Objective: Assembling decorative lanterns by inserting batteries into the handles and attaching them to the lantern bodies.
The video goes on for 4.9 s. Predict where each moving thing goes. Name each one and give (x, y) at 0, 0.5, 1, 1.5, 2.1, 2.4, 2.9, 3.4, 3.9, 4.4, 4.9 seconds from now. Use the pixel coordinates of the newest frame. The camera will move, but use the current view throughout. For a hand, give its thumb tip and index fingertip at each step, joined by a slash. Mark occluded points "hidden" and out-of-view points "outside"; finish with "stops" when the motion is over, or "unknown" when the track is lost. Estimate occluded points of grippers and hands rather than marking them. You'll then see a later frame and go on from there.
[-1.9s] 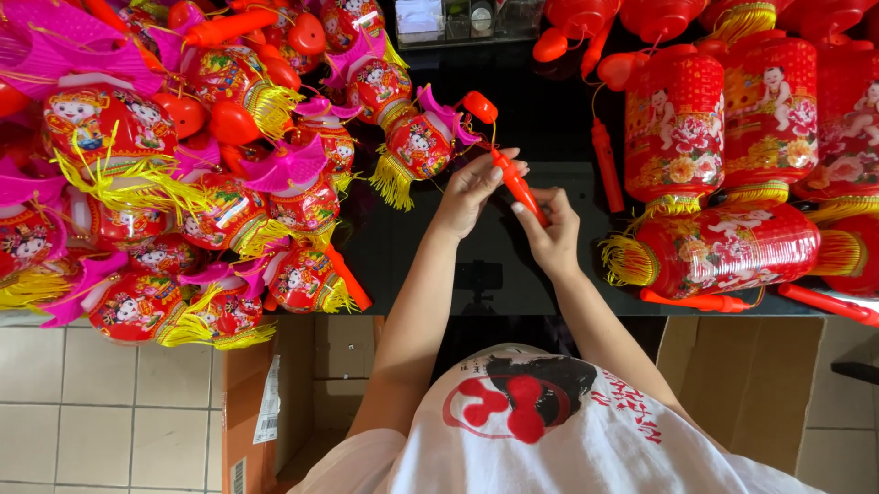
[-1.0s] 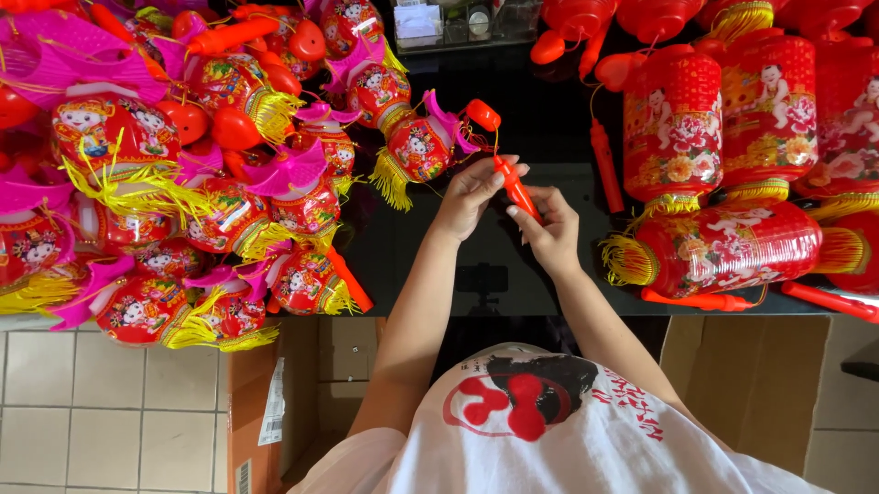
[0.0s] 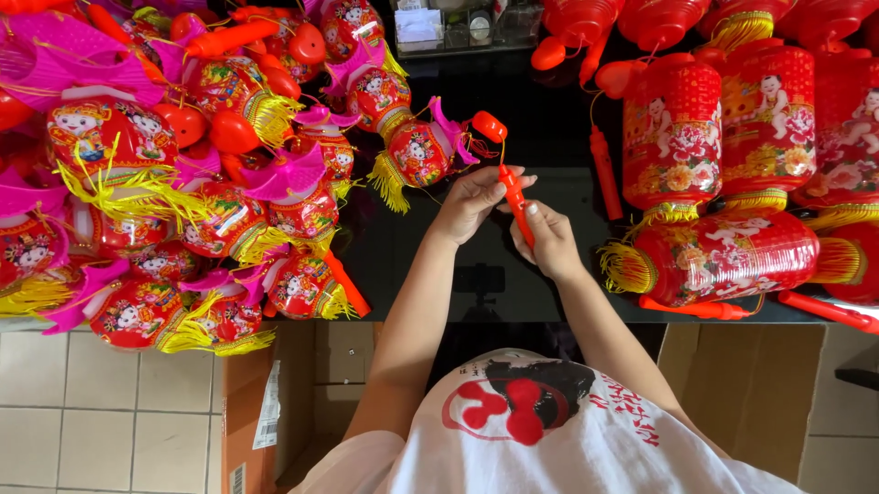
small red lantern with pink roof: (419, 152) (419, 152) (419, 152) (419, 152) (419, 152) (419, 152) (419, 152) (419, 152) (426, 158) (523, 245) (467, 192)
red plastic lantern handle: (518, 206) (524, 218) (520, 203) (517, 197) (516, 200) (516, 200) (515, 200) (517, 203) (537, 195) (583, 200) (551, 190)
left hand: (510, 186)/(524, 167) (516, 198)/(530, 179) (519, 185)/(527, 173) (521, 194)/(514, 186) (522, 200)/(515, 192) (522, 201)/(516, 193) (521, 199)/(517, 190) (522, 205)/(518, 195) (492, 223)/(490, 206) (503, 285)/(461, 159) (464, 196)/(454, 168)
right hand: (531, 200)/(505, 220) (538, 206)/(505, 225) (506, 217)/(522, 193) (515, 210)/(502, 207) (514, 216)/(503, 217) (514, 215)/(504, 219) (511, 216)/(507, 213) (513, 217)/(505, 219) (525, 204)/(543, 185) (571, 223)/(579, 180) (562, 176)/(543, 171)

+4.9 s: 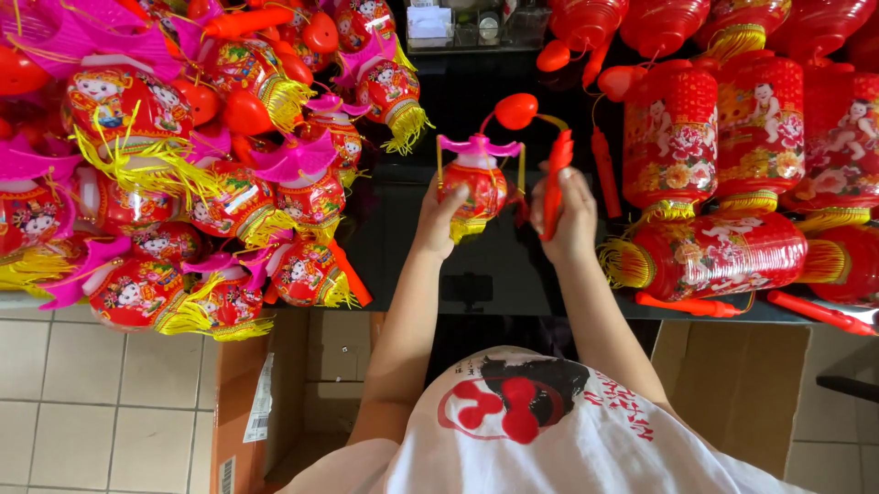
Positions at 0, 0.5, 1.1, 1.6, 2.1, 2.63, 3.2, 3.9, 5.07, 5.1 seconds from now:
small red lantern with pink roof: (472, 187) (469, 185) (467, 185) (468, 185) (470, 186) (481, 198) (494, 228) (498, 228) (483, 169) (483, 167)
red plastic lantern handle: (555, 185) (548, 189) (544, 194) (544, 194) (546, 193) (537, 201) (570, 221) (562, 224) (541, 188) (541, 188)
left hand: (471, 188)/(461, 161) (464, 184)/(462, 165) (459, 185)/(458, 169) (460, 187)/(459, 169) (463, 187)/(459, 169) (491, 239)/(480, 186) (477, 247)/(468, 210) (496, 231)/(468, 185) (503, 190)/(455, 172) (504, 187)/(453, 168)
right hand: (566, 172)/(548, 166) (553, 177)/(532, 175) (546, 184)/(527, 175) (547, 184)/(527, 178) (550, 182)/(528, 174) (527, 214)/(536, 186) (558, 261)/(556, 251) (553, 253)/(559, 238) (555, 176)/(538, 168) (553, 175)/(537, 167)

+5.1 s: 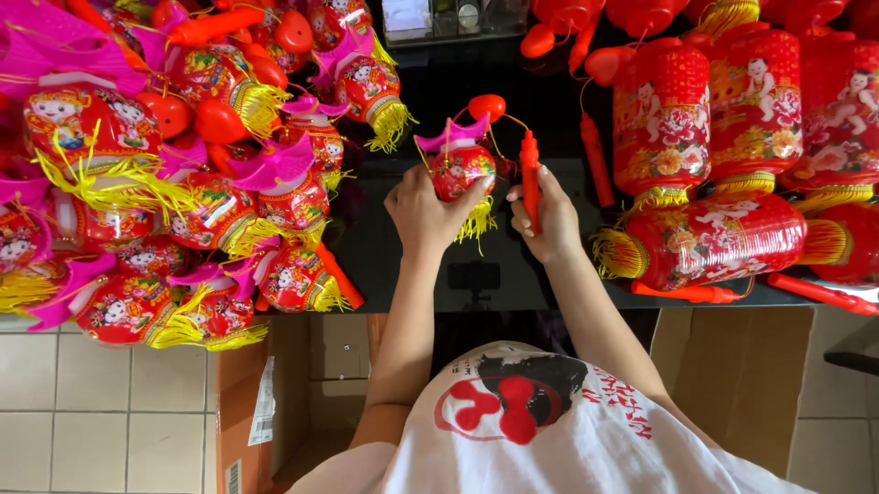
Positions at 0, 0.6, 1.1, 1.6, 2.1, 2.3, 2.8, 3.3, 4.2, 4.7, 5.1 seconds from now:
small red lantern with pink roof: (461, 169) (400, 181) stops
red plastic lantern handle: (530, 181) (533, 192) (517, 165) (512, 166) (509, 168) (512, 173) (513, 170) (510, 169) (487, 191) (509, 134) (549, 111)
left hand: (490, 185)/(439, 167) (539, 152)/(551, 144) (503, 143)/(517, 133) (479, 137)/(494, 128) (479, 135)/(501, 130) (483, 137)/(503, 131) (480, 136)/(500, 130) (476, 133)/(498, 128) (468, 134)/(489, 132) (478, 139)/(496, 144) (479, 137)/(501, 140)
right hand: (542, 168)/(526, 159) (541, 190)/(517, 188) (531, 191)/(525, 176) (532, 193)/(531, 186) (515, 201)/(518, 188) (519, 201)/(527, 182) (522, 197)/(532, 183) (522, 197)/(527, 188) (482, 199)/(493, 189) (530, 86)/(520, 111) (587, 83)/(574, 86)

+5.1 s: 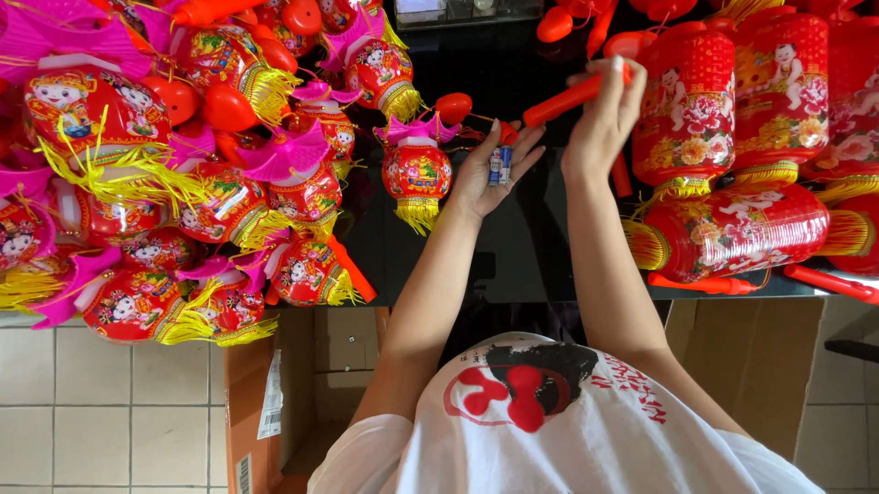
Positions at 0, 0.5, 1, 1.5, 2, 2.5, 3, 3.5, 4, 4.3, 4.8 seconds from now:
red plastic lantern handle: (574, 95) (520, 174) (542, 125) (541, 110) (512, 170) (506, 165) (511, 166) (512, 161) (518, 162) stops
pair of blue batteries: (500, 166) (501, 155) (529, 107) stops
left hand: (495, 123)/(518, 127) (481, 124)/(502, 116) (448, 113)/(466, 103) (468, 116)/(476, 98) (478, 125)/(485, 113) (479, 125)/(485, 111) (484, 124)/(485, 107) (492, 128)/(491, 108) (498, 133)/(500, 110) (501, 136)/(503, 112) (505, 138)/(507, 117)
right hand: (617, 65)/(602, 68) (500, 171)/(509, 167) (523, 119)/(534, 124) (522, 101)/(554, 84) (510, 201)/(513, 183) (517, 196)/(521, 174) (508, 195)/(529, 178) (514, 185)/(533, 172) (516, 186)/(537, 181) (531, 177)/(537, 191) (545, 171)/(538, 182)

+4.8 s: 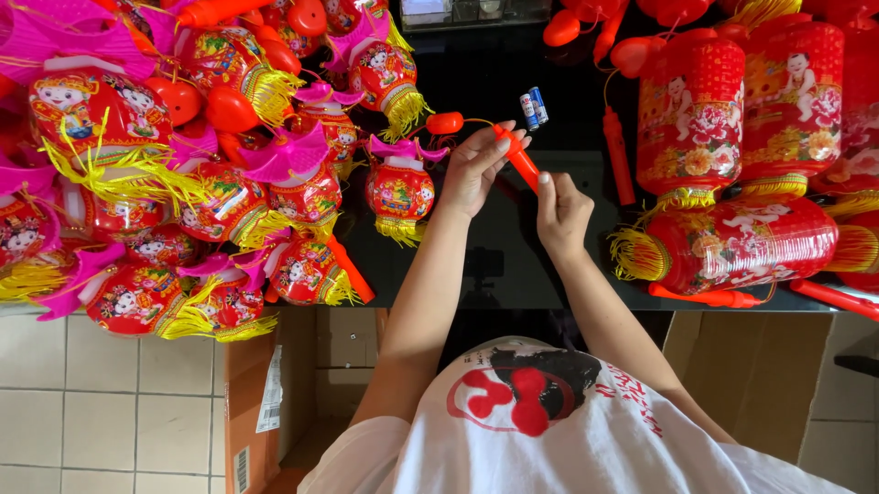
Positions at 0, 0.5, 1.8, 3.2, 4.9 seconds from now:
small red lantern with pink roof: (400, 189) (400, 189) (485, 189) (314, 315) (326, 324)
red plastic lantern handle: (522, 162) (527, 169) (599, 168) (308, 292) hidden
left hand: (508, 143)/(511, 121) (507, 141)/(509, 121) (481, 269)/(409, 187) (349, 322)/(335, 325) (403, 233)/(397, 214)
right hand: (547, 177)/(540, 187) (514, 188)/(546, 171) (604, 186)/(570, 150) (341, 325)/(339, 308) unknown

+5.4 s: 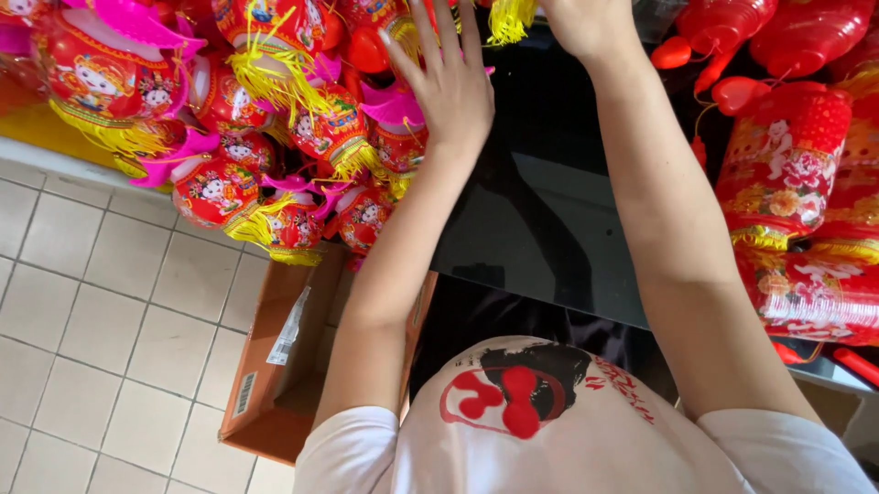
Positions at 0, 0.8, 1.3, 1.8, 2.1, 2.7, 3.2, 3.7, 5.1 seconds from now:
small red lantern with pink roof: hidden (793, 153) (605, 191) (610, 174) (585, 158) (564, 149) (554, 177) (557, 193) (561, 187)
left hand: (474, 68)/outside (573, 129)/(575, 121) (621, 150)/(580, 160) (632, 167)/(602, 172) (609, 155)/(580, 167) (567, 134)/(543, 138) (548, 119)/(540, 120) (575, 130)/(563, 126) (579, 128)/(561, 134)

